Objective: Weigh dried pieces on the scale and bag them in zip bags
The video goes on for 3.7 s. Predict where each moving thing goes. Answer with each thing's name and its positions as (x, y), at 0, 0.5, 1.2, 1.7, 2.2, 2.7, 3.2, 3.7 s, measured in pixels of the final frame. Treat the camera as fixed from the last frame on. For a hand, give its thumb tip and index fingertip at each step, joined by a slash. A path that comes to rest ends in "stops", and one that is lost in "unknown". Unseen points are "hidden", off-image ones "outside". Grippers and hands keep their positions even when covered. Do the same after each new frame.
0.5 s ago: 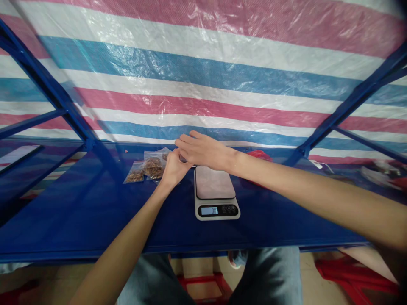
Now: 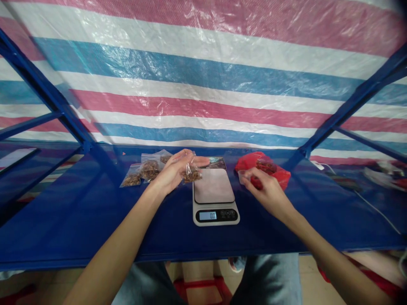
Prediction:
small clear zip bag of dried brown pieces: (191, 173) (219, 172) (214, 167) (215, 165) (217, 176) (223, 181) (223, 182) (225, 179)
left hand: (196, 154)/(191, 157) (228, 153)/(218, 157) (214, 154)/(211, 163) (210, 155)/(211, 161) (218, 159)/(215, 164) (221, 163)/(219, 168) stops
right hand: (241, 177)/(243, 180) (235, 167)/(233, 170) (223, 157)/(225, 166) (226, 157)/(227, 164) (222, 163)/(219, 168) (224, 162)/(223, 171) (225, 164)/(223, 172) (227, 162)/(221, 169)

